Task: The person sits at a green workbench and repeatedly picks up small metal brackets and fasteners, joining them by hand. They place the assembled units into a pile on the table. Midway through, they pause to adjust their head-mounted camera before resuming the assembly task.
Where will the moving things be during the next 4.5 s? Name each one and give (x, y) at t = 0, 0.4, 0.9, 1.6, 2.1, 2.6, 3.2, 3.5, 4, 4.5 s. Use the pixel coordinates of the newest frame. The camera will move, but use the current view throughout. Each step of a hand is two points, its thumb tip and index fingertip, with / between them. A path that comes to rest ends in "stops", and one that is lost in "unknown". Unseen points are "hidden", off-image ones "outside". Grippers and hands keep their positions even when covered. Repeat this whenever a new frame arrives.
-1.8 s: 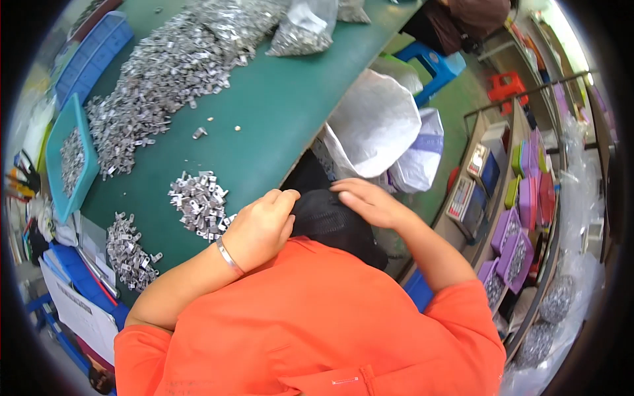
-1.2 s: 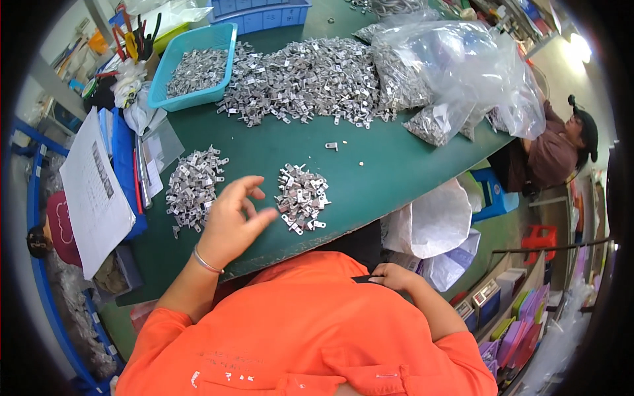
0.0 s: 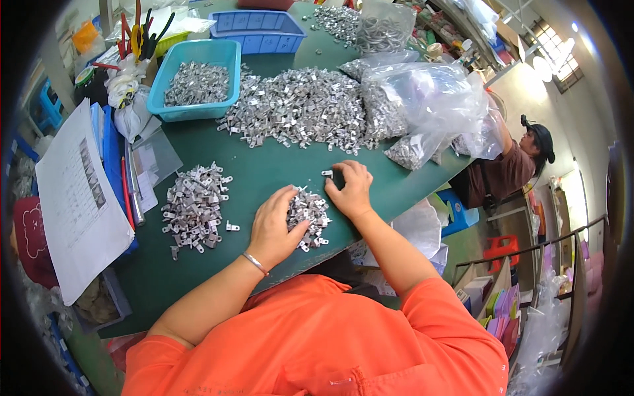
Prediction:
small metal bracket: (327, 173) (327, 176) (320, 176) (305, 176) (306, 176) (306, 174) hidden hidden hidden hidden
small metal bracket: hidden hidden hidden hidden hidden hidden hidden (288, 154) (290, 172) (290, 172)
left hand: (303, 223)/(294, 191) (301, 227)/(295, 196) (304, 183)/(301, 178) (295, 186)/(293, 178) (293, 186)/(291, 179) (298, 189)/(294, 182) (302, 187)/(304, 177) (311, 198)/(310, 193) (309, 197)/(306, 188) (296, 188)/(292, 180)
right hand: (330, 180)/(336, 170) (330, 183)/(335, 177) (311, 190)/(313, 172) (302, 181)/(305, 173) (306, 180)/(305, 172) (307, 186)/(309, 170) (304, 153)/(286, 139) (313, 165)/(292, 152) (310, 174)/(308, 166) (308, 180)/(302, 171)

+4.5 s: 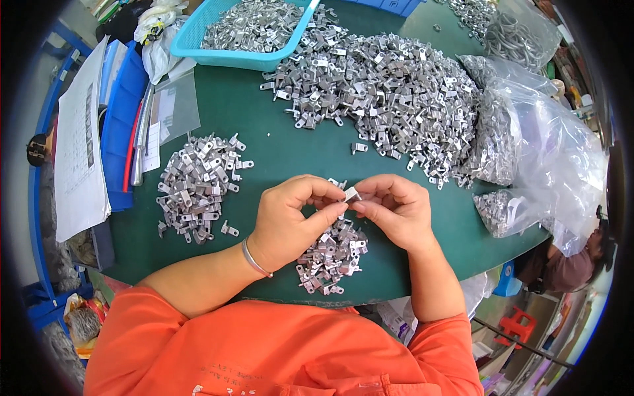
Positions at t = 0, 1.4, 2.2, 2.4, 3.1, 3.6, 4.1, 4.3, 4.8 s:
small metal bracket: (338, 183) (335, 203) hidden hidden hidden hidden hidden hidden hidden
small metal bracket: (359, 148) (359, 148) (358, 148) (337, 175) hidden hidden hidden hidden hidden
small metal bracket: hidden hidden hidden hidden hidden hidden (349, 187) (342, 193) (337, 203)
left hand: (338, 208)/(337, 195) (325, 209)/(323, 199) (312, 217)/(326, 220) (315, 198)/(319, 175) (184, 169)/(186, 159) (305, 178)/(311, 156) (322, 199)/(323, 174) (323, 199)/(325, 179) (320, 198)/(330, 184)
right hand: (358, 203)/(356, 187) (339, 212)/(342, 195) (365, 156)/(365, 146) (347, 183)/(347, 171) (344, 177)/(337, 169) (335, 165)/(322, 152) (356, 200)/(362, 189) (355, 197)/(358, 182) (350, 205)/(347, 197)

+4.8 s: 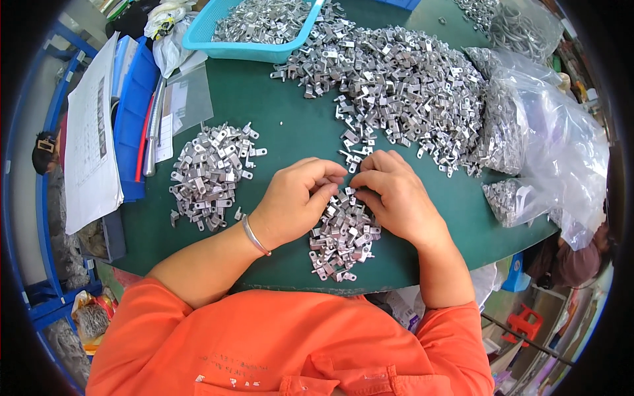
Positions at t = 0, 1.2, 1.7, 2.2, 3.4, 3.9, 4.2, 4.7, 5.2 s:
small metal bracket: (349, 190) (354, 194) (327, 165) hidden hidden hidden hidden hidden hidden
small metal bracket: hidden hidden (361, 164) (347, 175) (228, 177) hidden hidden hidden hidden
small metal bracket: hidden hidden hidden hidden (328, 166) (333, 185) (338, 199) (335, 191) (338, 199)
left hand: (333, 186)/(342, 171) (341, 195)/(343, 180) (317, 171)/(323, 152) (333, 189)/(336, 175) (257, 163)/(255, 150) (326, 197)/(327, 180) (332, 210)/(336, 190) (318, 182)/(326, 185) (322, 190)/(330, 188)
right hand: (362, 193)/(359, 184) (362, 196)/(363, 186) (366, 166)/(367, 155) (356, 185)/(358, 173) (338, 166)/(336, 161) (343, 191)/(337, 177) (354, 194)/(349, 186) (354, 190)/(347, 185) (350, 199)/(348, 194)

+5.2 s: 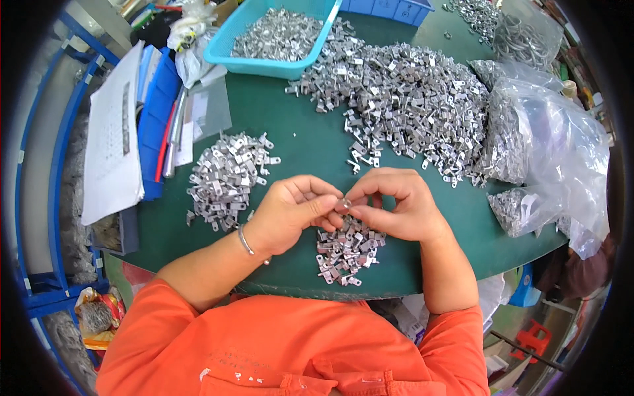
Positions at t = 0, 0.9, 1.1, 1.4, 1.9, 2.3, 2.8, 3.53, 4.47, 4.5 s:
small metal bracket: hidden (351, 164) (344, 176) (345, 178) (351, 181) (349, 185) hidden hidden hidden hidden
small metal bracket: hidden hidden hidden hidden hidden hidden (369, 157) (345, 187) (348, 174) (348, 174)
left hand: (330, 196)/(337, 195) (333, 179)/(330, 161) (335, 183)/(338, 175) (330, 178)/(337, 175) (332, 181)/(340, 178) (340, 192)/(342, 181) (345, 213)/(354, 206) (339, 193)/(343, 181) (328, 181)/(333, 170) (328, 179)/(335, 171)
right hand: (355, 204)/(354, 199) (358, 177)/(360, 171) (355, 187)/(353, 182) (359, 187)/(355, 178) (361, 181)/(352, 172) (364, 194)/(360, 191) (378, 165)/(376, 157) (360, 194)/(360, 192) (359, 172)/(353, 176) (358, 175)/(353, 178)

